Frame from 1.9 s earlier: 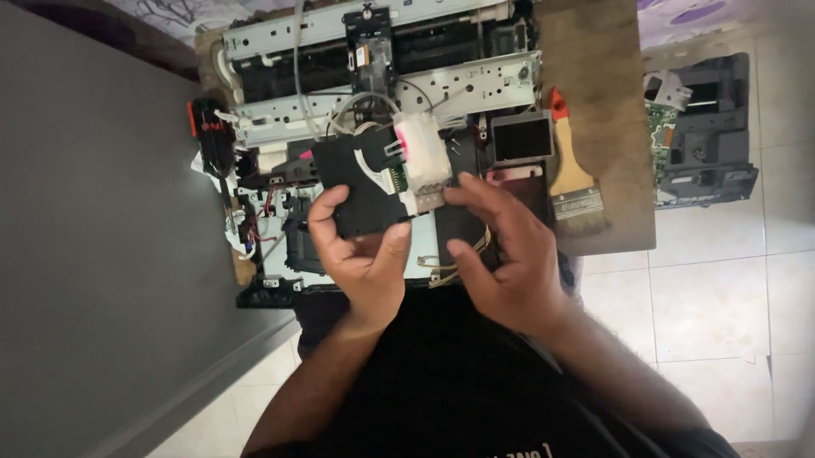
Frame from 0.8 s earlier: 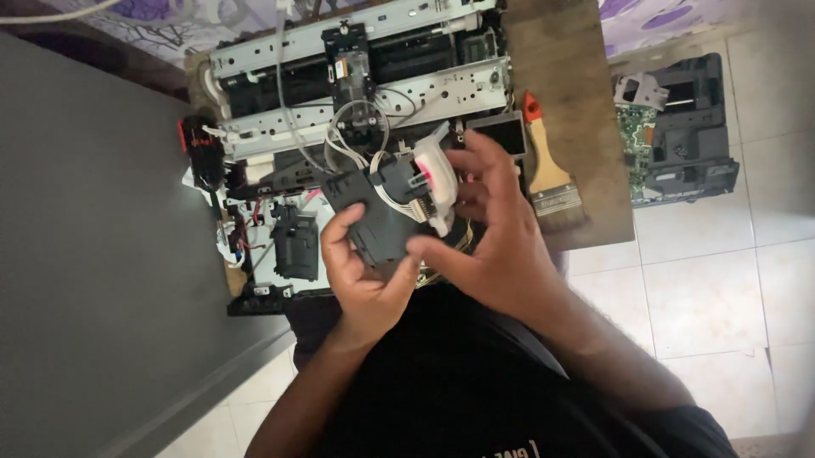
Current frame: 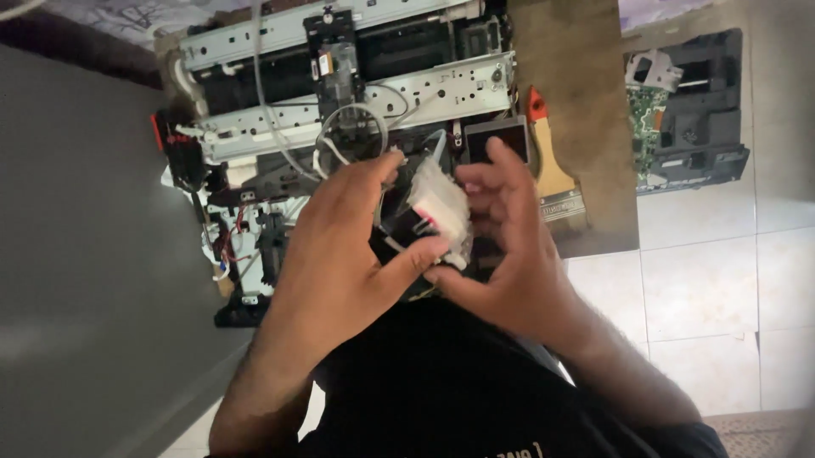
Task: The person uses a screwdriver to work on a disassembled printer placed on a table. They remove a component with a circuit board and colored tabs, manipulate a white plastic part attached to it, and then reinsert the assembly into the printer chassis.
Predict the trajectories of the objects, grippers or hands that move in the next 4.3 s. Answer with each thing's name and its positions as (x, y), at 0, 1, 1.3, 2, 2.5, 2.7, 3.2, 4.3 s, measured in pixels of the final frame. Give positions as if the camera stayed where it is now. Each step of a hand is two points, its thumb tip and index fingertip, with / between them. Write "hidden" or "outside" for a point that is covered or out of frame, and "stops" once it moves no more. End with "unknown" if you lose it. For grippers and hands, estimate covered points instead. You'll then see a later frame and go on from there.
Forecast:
black printhead assembly with white plastic cover: (420, 223) (430, 203) (430, 203) (426, 204) (423, 208) (422, 208) (424, 210) (421, 219)
left hand: (445, 245)/(398, 154) (454, 240)/(431, 154) (446, 237)/(433, 155) (442, 236)/(431, 158) (441, 240)/(430, 161) stops
right hand: (430, 271)/(495, 147) (467, 199)/(468, 199) (469, 184)/(449, 202) (464, 200)/(450, 207) (457, 210)/(450, 213) (452, 204)/(450, 213) (448, 206)/(454, 216) (456, 224)/(453, 217)

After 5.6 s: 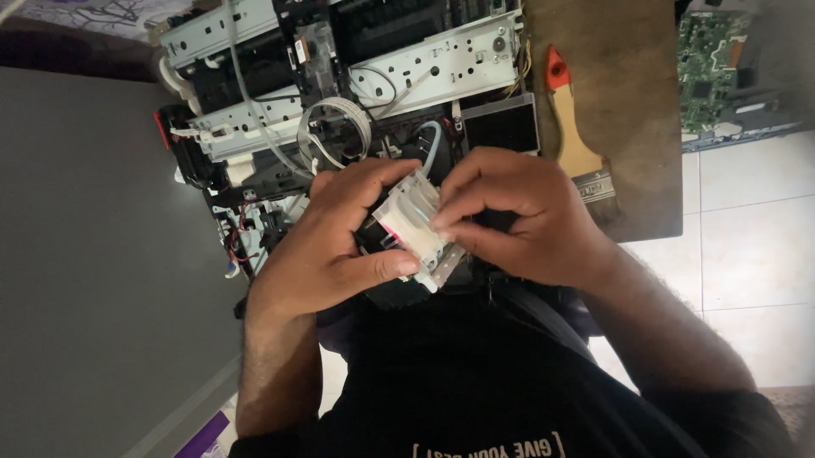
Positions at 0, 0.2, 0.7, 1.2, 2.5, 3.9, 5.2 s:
right hand: (437, 234)/(433, 219) (437, 234)/(433, 214) (437, 224)/(429, 205) (437, 226)/(429, 212) (463, 220)/(455, 203) (441, 216)/(441, 212) (439, 201)/(433, 213)

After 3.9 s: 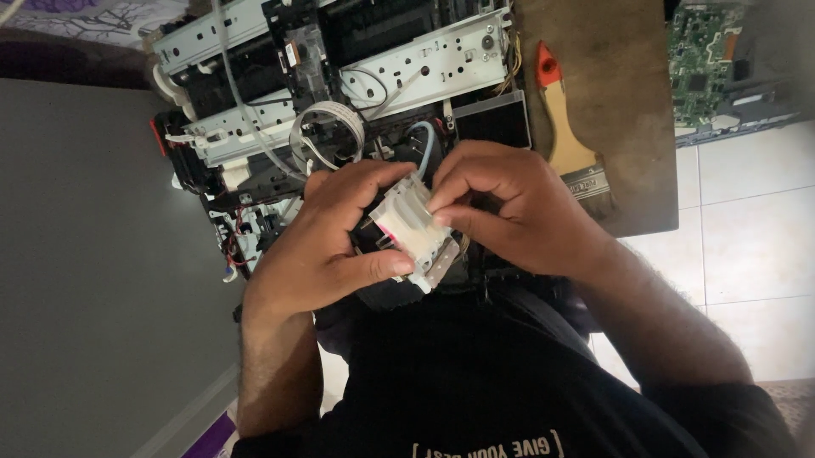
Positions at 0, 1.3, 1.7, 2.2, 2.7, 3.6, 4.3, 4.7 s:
black printhead assembly with white plastic cover: (397, 235) (397, 237) (398, 233) (400, 227) (407, 224) stops
left hand: (409, 263)/(411, 168) (410, 264)/(410, 169) (407, 260)/(412, 167) (413, 254)/(409, 146) (431, 265)/(412, 148) (442, 256)/(416, 149) (441, 252)/(415, 150) (443, 249)/(413, 151)
right hand: (433, 215)/(432, 211) (430, 200)/(424, 212) (459, 216)/(447, 210) (458, 234)/(463, 215) (453, 204)/(453, 203) (456, 202)/(455, 206) (454, 206)/(453, 200) (463, 204)/(464, 209)

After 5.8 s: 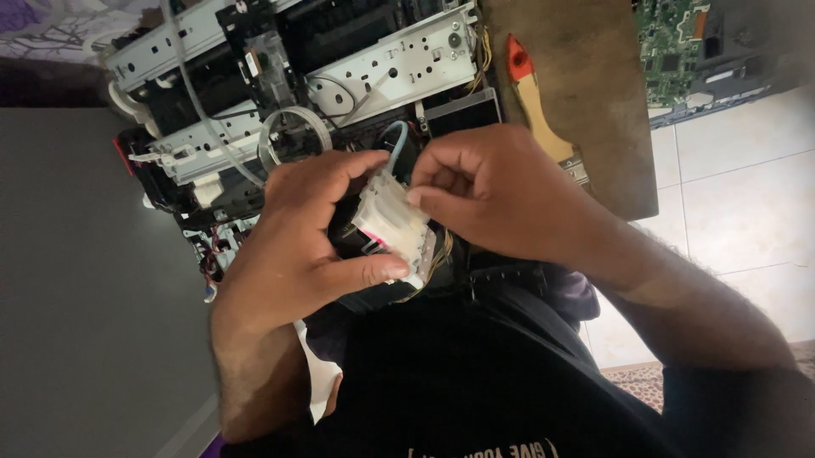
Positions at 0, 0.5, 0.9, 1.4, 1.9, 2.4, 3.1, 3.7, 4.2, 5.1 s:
left hand: (401, 273)/(382, 158) (400, 272)/(382, 157) (399, 271)/(387, 156) (402, 272)/(387, 157) (386, 271)/(384, 156) (388, 268)/(385, 155) (397, 269)/(392, 159) (406, 268)/(396, 161) (400, 269)/(397, 161) (401, 262)/(413, 183)
right hand: (413, 196)/(416, 206) (413, 191)/(427, 210) (415, 193)/(423, 208) (418, 195)/(420, 211) (422, 191)/(422, 208) (428, 183)/(413, 194) (414, 182)/(411, 193) (425, 202)/(427, 210) (429, 209)/(425, 209) (438, 200)/(429, 213)

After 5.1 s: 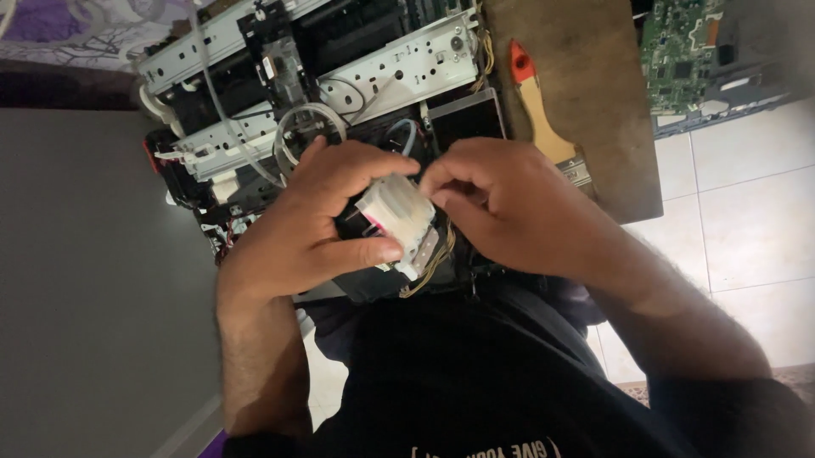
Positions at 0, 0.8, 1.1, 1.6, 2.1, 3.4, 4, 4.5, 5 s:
black printhead assembly with white plastic cover: (383, 224) (389, 227) (389, 227) (390, 226) (392, 225) (390, 224) (387, 233) (368, 260) (368, 260)
left hand: (401, 248)/(414, 174) (410, 249)/(417, 195) (409, 251)/(414, 193) (405, 248)/(413, 193) (410, 249)/(415, 191) (409, 248)/(415, 188) (413, 264)/(391, 144) (150, 312)/(170, 309) (149, 315)/(131, 296)
right hand: (438, 190)/(429, 203) (438, 205)/(429, 212) (438, 206)/(430, 212) (439, 211)/(427, 214) (438, 210)/(432, 215) (439, 234)/(420, 223) (489, 234)/(479, 207) (580, 174)/(650, 108) (621, 105)/(622, 77)

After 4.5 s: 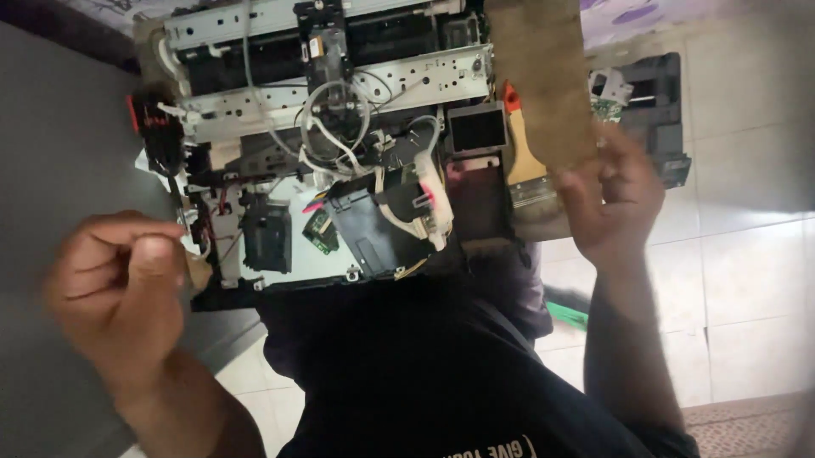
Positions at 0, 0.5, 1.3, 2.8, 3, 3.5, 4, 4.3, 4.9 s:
black printhead assembly with white plastic cover: (388, 219) (388, 219) (388, 219) (354, 183) (354, 183) (356, 177) (362, 184) (370, 208) (390, 213)
left hand: (155, 232)/(174, 237) (136, 246)/(120, 221) (117, 243)/(96, 220) (298, 199)/(310, 174) (300, 199)/(308, 173) (305, 196)/(322, 163) (318, 198)/(337, 171) (335, 230)/(348, 219) (366, 255)/(373, 256)
right hand: (566, 166)/(620, 117) (586, 131)/(587, 112) (714, 143)/(725, 117) (415, 257)/(439, 157) (422, 257)/(448, 162) (411, 274)/(431, 199) (424, 300)/(442, 208) (595, 253)/(594, 210) (450, 293)/(504, 183)

